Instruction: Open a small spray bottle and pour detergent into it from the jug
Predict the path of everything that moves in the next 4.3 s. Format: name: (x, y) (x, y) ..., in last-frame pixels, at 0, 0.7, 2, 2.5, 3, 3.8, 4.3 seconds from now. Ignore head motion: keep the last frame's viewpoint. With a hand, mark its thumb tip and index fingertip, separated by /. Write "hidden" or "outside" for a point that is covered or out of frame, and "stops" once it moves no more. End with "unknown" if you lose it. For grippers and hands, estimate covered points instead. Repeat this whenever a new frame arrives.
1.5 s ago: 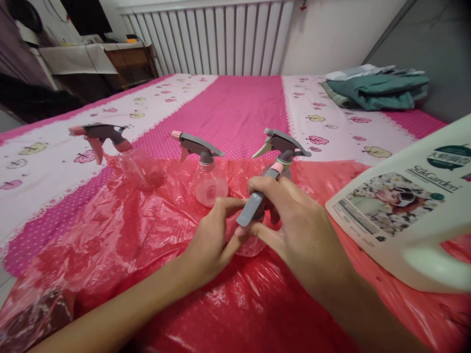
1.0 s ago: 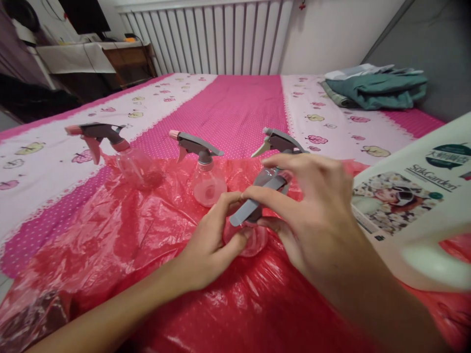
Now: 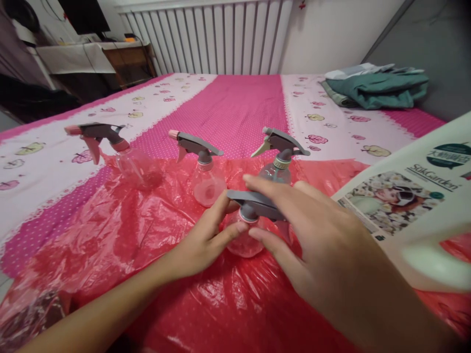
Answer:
clear pink spray bottle: (247, 227) (241, 230) (214, 237) (225, 231) (220, 250) (210, 245) (170, 272)
left hand: (254, 221)/(263, 198) (244, 224)/(253, 202) (228, 258)/(211, 193) (238, 270)/(235, 202) (207, 351)/(226, 219) (218, 304)/(218, 212) unknown
right hand: (262, 214)/(248, 183) (241, 226)/(225, 197) (215, 219)/(209, 199) (221, 220)/(222, 194) (193, 229)/(216, 202) (179, 205)/(209, 181) unknown

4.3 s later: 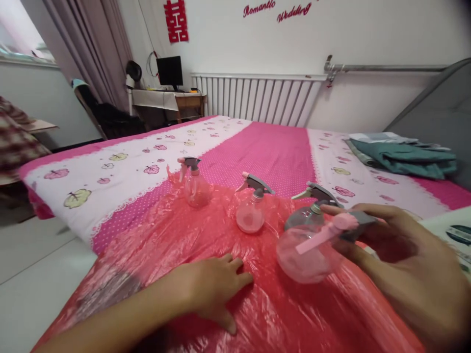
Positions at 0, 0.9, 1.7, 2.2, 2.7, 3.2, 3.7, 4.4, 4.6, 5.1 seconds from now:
clear pink spray bottle: (313, 249) (292, 262) (233, 224) (214, 200) (212, 201) (219, 199) stops
clear pink spray bottle: (197, 190) (197, 190) (197, 190) (197, 190) (195, 190) (187, 211) (297, 282) (281, 274) stops
grey and pink spray head with tube: (191, 163) (191, 163) (191, 163) (191, 163) (189, 165) (147, 178) (338, 308) (304, 275) (300, 267) (299, 252)
right hand: (328, 234)/(340, 217) (312, 256)/(309, 252) (219, 201)/(238, 200) (198, 179)/(214, 172) (192, 179)/(207, 167) (159, 197)/(168, 159) outside/(318, 311) (285, 328)/(293, 272) (297, 315)/(288, 263) (320, 298)/(312, 235)

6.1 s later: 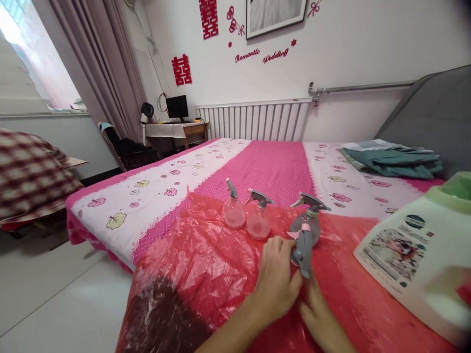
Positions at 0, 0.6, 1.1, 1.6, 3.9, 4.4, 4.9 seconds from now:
clear pink spray bottle: (297, 284) (286, 277) (279, 271) (285, 268) (288, 268) (289, 271) hidden
grey and pink spray head with tube: (303, 250) (292, 242) (231, 201) (210, 224) (208, 233) stops
pale green detergent jug: (419, 257) (419, 257) (419, 257) (419, 257) (457, 257) (465, 285) outside
translucent yellow-green jug cap: (458, 188) (458, 188) (458, 188) (458, 188) (458, 188) (410, 212) (366, 235)
left hand: (300, 271)/(302, 258) (287, 256)/(290, 252) (265, 210)/(250, 207) (230, 224)/(222, 228) (298, 248)/(292, 240) (298, 260)/(287, 234) (345, 250)/(349, 225)
right hand: (294, 289)/(288, 260) (283, 278)/(284, 252) (281, 274)/(288, 252) (295, 279)/(298, 251) (448, 282)/outside unknown

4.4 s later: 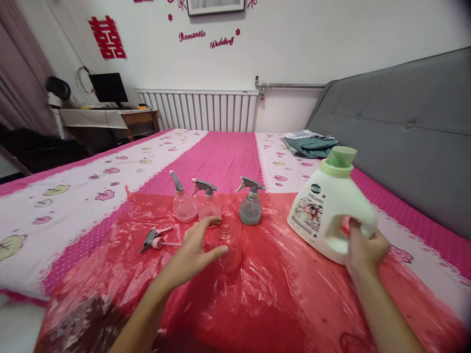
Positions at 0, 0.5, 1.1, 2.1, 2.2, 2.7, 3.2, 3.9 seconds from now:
pale green detergent jug: (327, 231) (329, 255) (332, 259) (355, 266) (353, 265) (344, 265) (341, 259) (336, 251)
translucent yellow-green jug cap: (304, 187) (274, 210) (331, 248) (325, 220) (323, 214) (311, 223) (187, 210) (189, 230)
left hand: (227, 244)/(221, 222) (237, 228)/(243, 204) (308, 230)/(304, 228) (350, 225)/(310, 210) (357, 227)/(306, 210) (319, 212)/(290, 213) (183, 210)/(180, 210) (184, 234)/(181, 234)

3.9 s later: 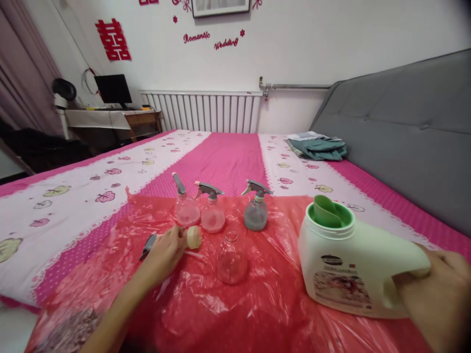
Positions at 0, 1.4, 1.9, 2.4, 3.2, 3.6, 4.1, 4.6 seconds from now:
clear pink spray bottle: (232, 261) (234, 266) (236, 267) (239, 266) (246, 274) stops
pale green detergent jug: (355, 265) hidden (357, 250) (358, 253) (348, 242) (355, 253) (357, 260) (354, 259)
left hand: (186, 241)/(183, 240) (236, 272)/(236, 240) (236, 273)/(237, 241) (240, 278)/(239, 243) (237, 291)/(245, 250) (238, 288)/(247, 251) stops

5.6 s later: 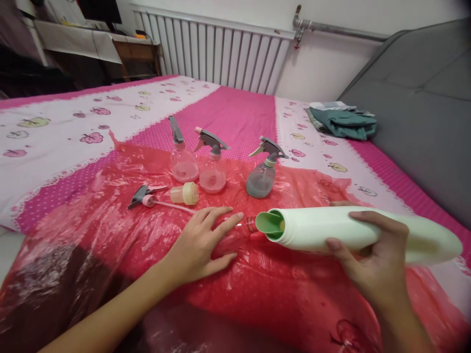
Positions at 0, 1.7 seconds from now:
left hand: (233, 247)/(242, 216) (245, 259)/(237, 214)

